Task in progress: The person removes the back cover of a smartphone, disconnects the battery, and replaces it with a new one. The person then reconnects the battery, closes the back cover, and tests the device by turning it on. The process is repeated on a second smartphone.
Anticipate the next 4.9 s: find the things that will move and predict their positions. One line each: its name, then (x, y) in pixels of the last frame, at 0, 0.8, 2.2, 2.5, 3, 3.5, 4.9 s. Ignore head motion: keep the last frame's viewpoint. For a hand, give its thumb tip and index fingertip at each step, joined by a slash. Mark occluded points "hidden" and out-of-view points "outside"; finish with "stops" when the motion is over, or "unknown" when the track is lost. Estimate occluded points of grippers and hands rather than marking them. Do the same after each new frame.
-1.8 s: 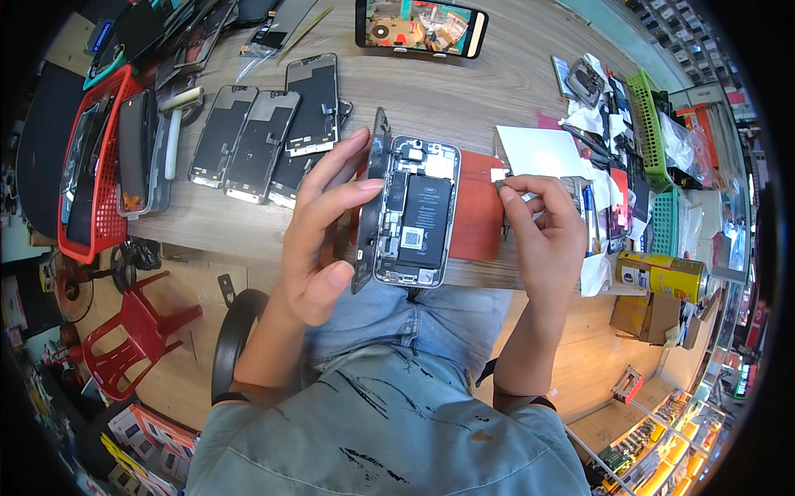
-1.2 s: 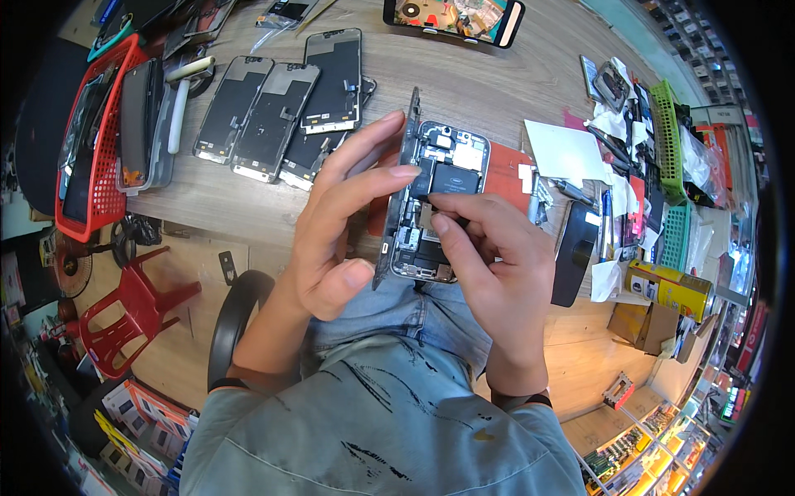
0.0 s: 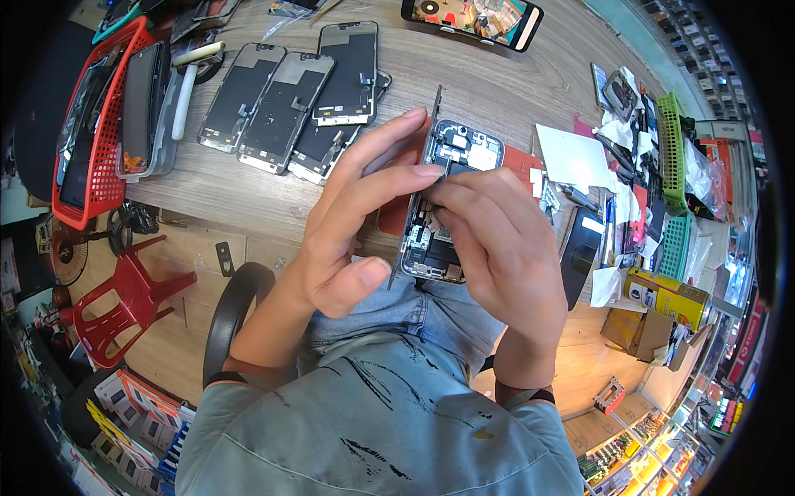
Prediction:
silver-edged smartphone with labeled battery: (447, 198) (447, 198) (455, 200) (465, 201) (440, 197) (435, 195) (368, 192)
right hand: (452, 223)/(440, 199) (443, 232)/(449, 200) (440, 250)/(445, 209) (585, 227)/(597, 214) (550, 260)/(603, 250) (557, 251)/(613, 245) (544, 273)/(614, 254)

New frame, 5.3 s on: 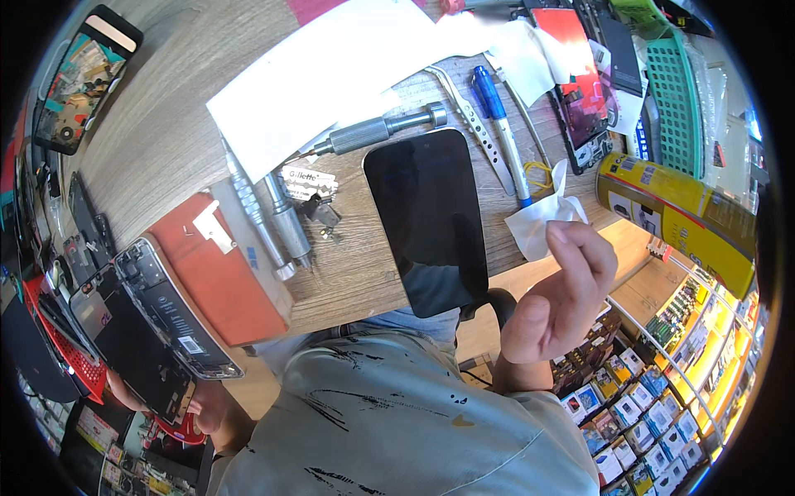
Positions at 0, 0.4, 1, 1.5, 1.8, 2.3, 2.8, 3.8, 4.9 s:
silver-edged smartphone with labeled battery: (164, 315) (159, 316) (164, 324) (167, 326) (167, 323) (168, 329) (167, 324) (166, 307) (149, 304)
large black smartphone: (429, 221) (429, 221) (428, 216) (428, 221) (428, 221) (428, 221) (428, 221) (428, 221) (450, 251)
left hand: (192, 436)/(104, 365) (190, 430)/(102, 370) (198, 419)/(106, 374) (190, 418)/(110, 377) (197, 423)/(111, 374) (201, 408)/(112, 379) (191, 406)/(109, 375) (185, 418)/(102, 354) (260, 437)/(144, 375)
right hand: (507, 306)/(551, 229) (423, 298)/(524, 214) (397, 270)/(481, 159) (411, 363)/(487, 235) (410, 345)/(487, 187) (456, 391)/(484, 216) (434, 383)/(481, 193) (398, 327)/(518, 235) (423, 290)/(612, 261)

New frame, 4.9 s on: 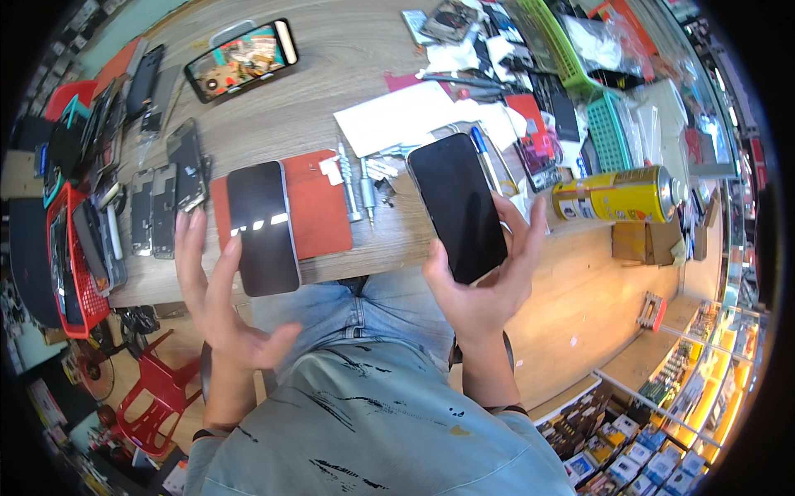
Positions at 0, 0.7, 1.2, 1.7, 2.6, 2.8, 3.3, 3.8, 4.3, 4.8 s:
large black smartphone: (457, 207) (262, 220) (255, 215) (251, 220) (263, 212) (264, 213) (259, 215) (277, 210) (245, 250) (287, 248)
left hand: (301, 327)/(236, 232) (150, 221)/(276, 117) (141, 220)/(221, 109) (137, 225)/(205, 104) (160, 208)/(247, 119) (163, 207)/(249, 123) (151, 218)/(219, 110) (159, 211)/(225, 112) (154, 303)/(252, 144) (189, 318)/(268, 162)
right hand: (439, 245)/(544, 198) (282, 324)/(352, 239) (318, 339)/(382, 250) (318, 332)/(354, 251) (341, 368)/(342, 245) (344, 370)/(342, 245) (364, 387)/(346, 241) (359, 394)/(345, 248) (275, 404)/(247, 323) (336, 287)/(311, 274)

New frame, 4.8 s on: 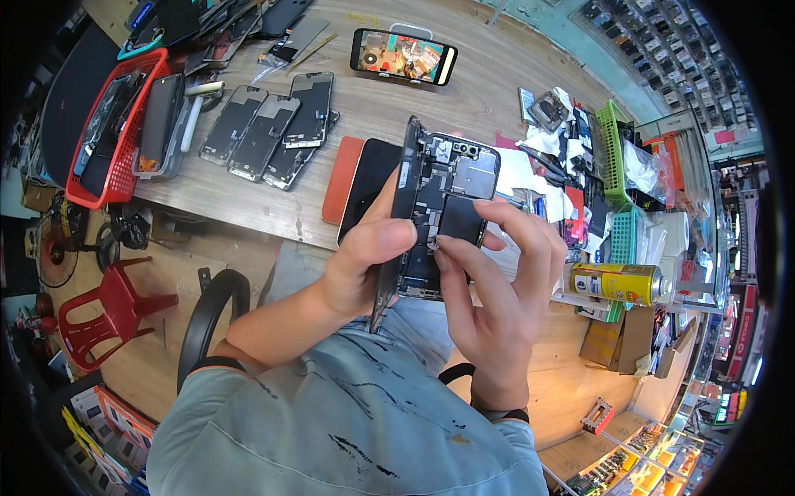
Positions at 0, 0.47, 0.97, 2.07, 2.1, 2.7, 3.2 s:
large black smartphone: (447, 217) (451, 215) (446, 226) (438, 232) (439, 232) (446, 243) (443, 239)
left hand: (402, 223)/(458, 153) (430, 256)/(456, 143) (416, 273)/(449, 151) (357, 220)/(441, 199) (359, 222)/(442, 199) (443, 285)/(465, 187) (415, 271)/(448, 173)
right hand: (449, 264)/(452, 243) (450, 272)/(450, 250) (450, 268)/(455, 253) (455, 247)/(457, 231) (456, 248)/(458, 232) (457, 257)/(465, 243) (466, 268)/(480, 238)

